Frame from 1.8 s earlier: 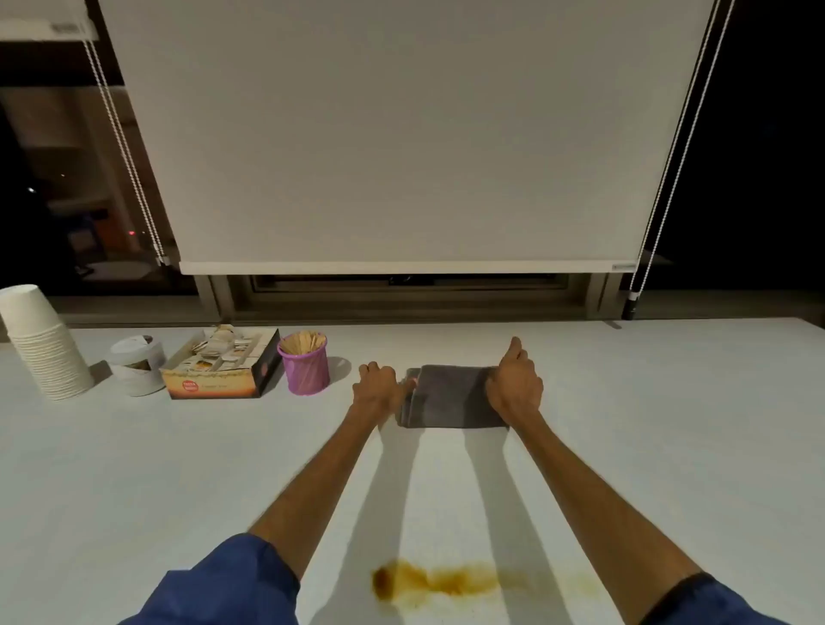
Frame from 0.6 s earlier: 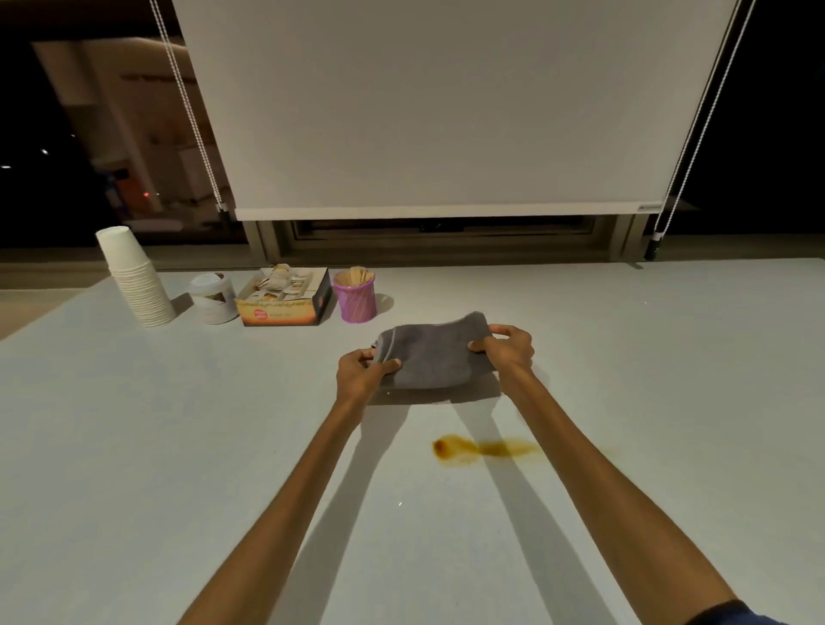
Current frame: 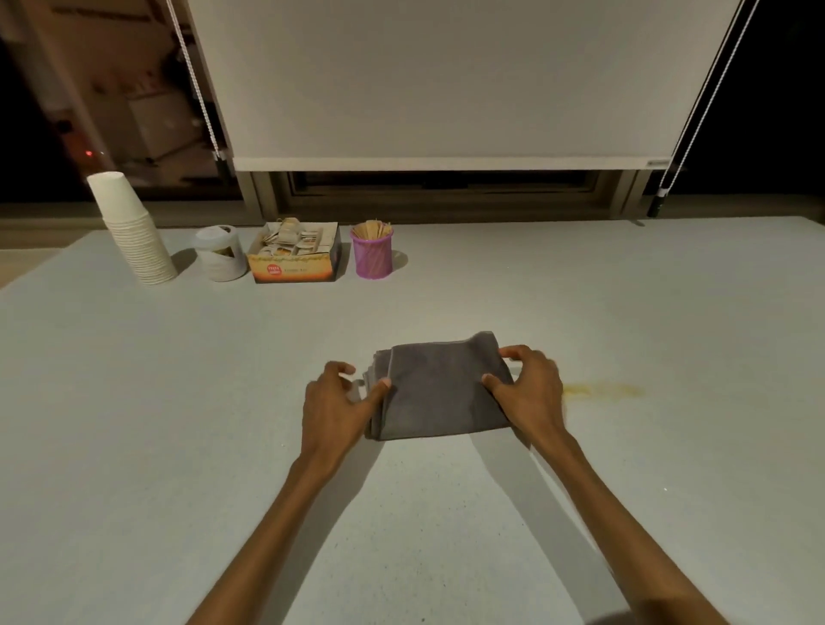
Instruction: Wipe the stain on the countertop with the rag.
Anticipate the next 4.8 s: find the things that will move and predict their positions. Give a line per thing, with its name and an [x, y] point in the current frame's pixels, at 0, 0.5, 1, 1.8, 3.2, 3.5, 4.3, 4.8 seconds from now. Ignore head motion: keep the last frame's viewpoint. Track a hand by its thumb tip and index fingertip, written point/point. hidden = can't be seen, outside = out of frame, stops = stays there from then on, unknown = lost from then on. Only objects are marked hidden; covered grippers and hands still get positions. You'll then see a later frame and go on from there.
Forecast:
gray cloth rag: [440, 388] [446, 379] [459, 378] [501, 386] [551, 386] [565, 388] [576, 354] [629, 351]
left hand: [389, 380]/[355, 371] [353, 377]/[349, 355] [356, 384]/[352, 356] [401, 381]/[394, 351] [423, 373]/[409, 347] [454, 371]/[443, 343] stops
right hand: [484, 375]/[502, 354] [399, 382]/[413, 342] [417, 383]/[424, 347] [455, 382]/[469, 348] [516, 381]/[537, 348] [526, 387]/[544, 354] [525, 346]/[550, 323] [588, 341]/[605, 321]

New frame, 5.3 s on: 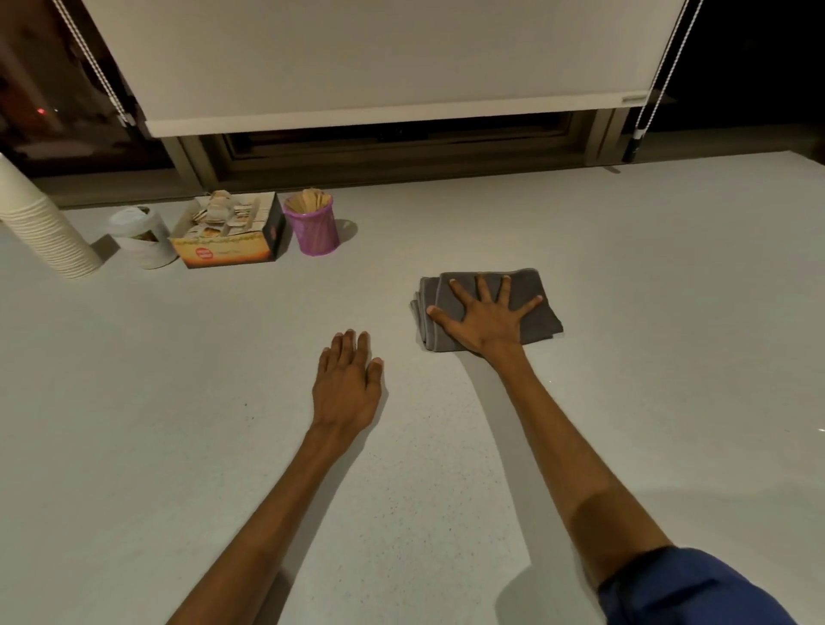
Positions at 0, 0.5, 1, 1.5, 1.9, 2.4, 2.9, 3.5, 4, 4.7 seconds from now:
gray cloth rag: [486, 311] [479, 391] [427, 339] [545, 337] [462, 393] [438, 311] [430, 356] [559, 336] [456, 374] [450, 374]
left hand: [374, 359]/[360, 331] [352, 381]/[341, 349] [322, 370]/[307, 343] [341, 368]/[317, 337] [314, 373]/[294, 344] [330, 368]/[311, 341] [326, 369]/[306, 342] [322, 373]/[306, 347] [321, 370]/[310, 348] [414, 359]/[385, 370]
right hand: [430, 308]/[455, 280] [415, 397]/[439, 349] [380, 354]/[397, 318] [485, 334]/[513, 306] [442, 388]/[446, 357] [396, 300]/[410, 286] [389, 346]/[399, 320] [530, 332]/[542, 309] [410, 371]/[424, 341] [487, 347]/[514, 340]

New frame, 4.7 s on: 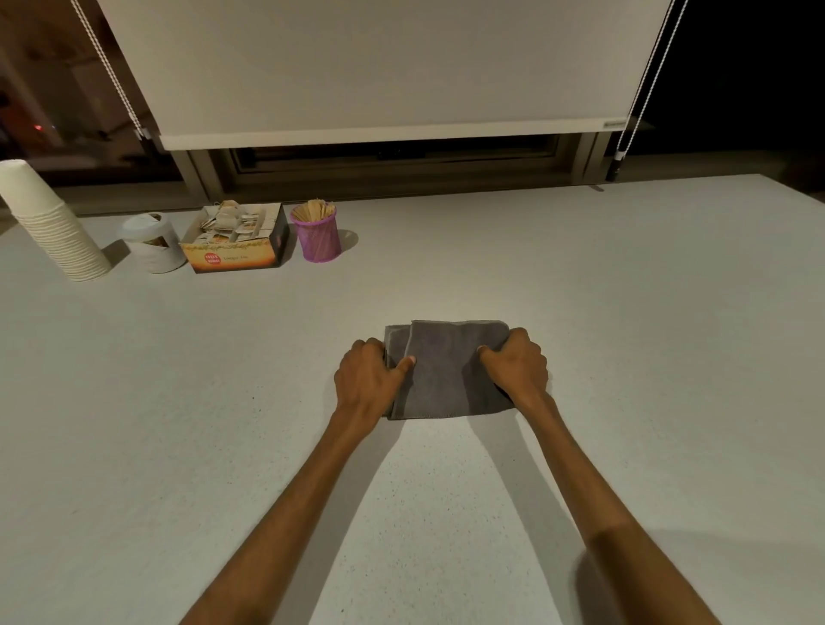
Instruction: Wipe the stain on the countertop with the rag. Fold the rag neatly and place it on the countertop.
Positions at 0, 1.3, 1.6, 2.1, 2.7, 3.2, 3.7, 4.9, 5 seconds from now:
gray cloth rag: [447, 370] [451, 308] [465, 265] [474, 205] [467, 373] [464, 379] [468, 375] [475, 382] [476, 384]
left hand: [414, 354]/[386, 365] [430, 291]/[411, 295] [402, 229]/[401, 226] [434, 160]/[412, 129] [405, 445]/[419, 424] [428, 382]/[398, 369] [436, 477]/[440, 427] [456, 475]/[416, 401] [460, 494]/[444, 416]
right hand: [482, 344]/[506, 339] [483, 256]/[483, 242] [498, 180]/[514, 165] [524, 131]/[539, 117] [528, 458]/[518, 436] [490, 473]/[473, 425] [522, 473]/[500, 438] [559, 485]/[535, 442] [549, 482]/[527, 448]

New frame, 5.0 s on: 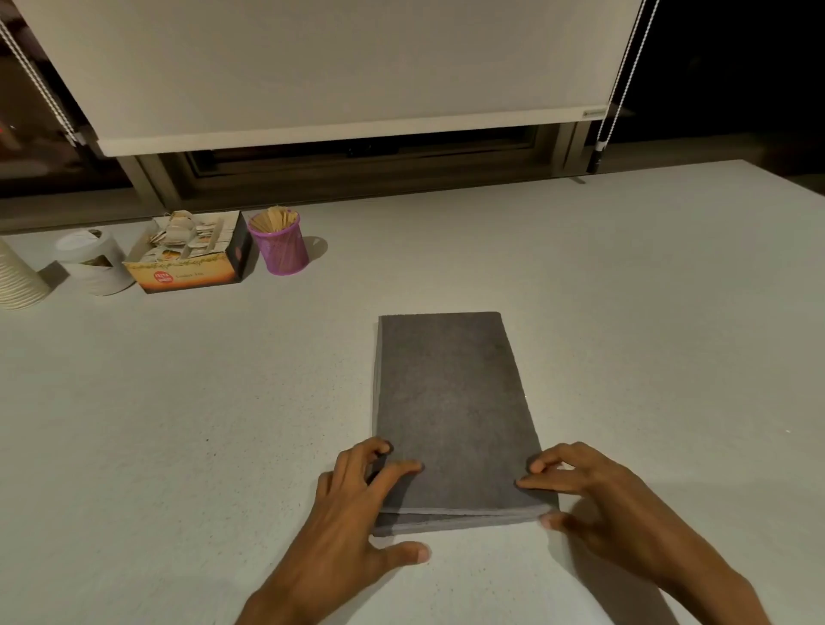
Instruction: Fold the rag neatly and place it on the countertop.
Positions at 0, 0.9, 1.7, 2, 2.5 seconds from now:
gray cloth rag: [455, 415] [448, 358] [450, 343] [467, 276] [466, 248]
left hand: [439, 551]/[420, 455] [402, 344]/[396, 329] [422, 330]/[411, 323] [437, 272]/[410, 262] [443, 245]/[421, 236]
right hand: [539, 523]/[514, 486] [495, 311]/[491, 316] [484, 312]/[492, 326] [507, 246]/[514, 244] [501, 224]/[510, 222]

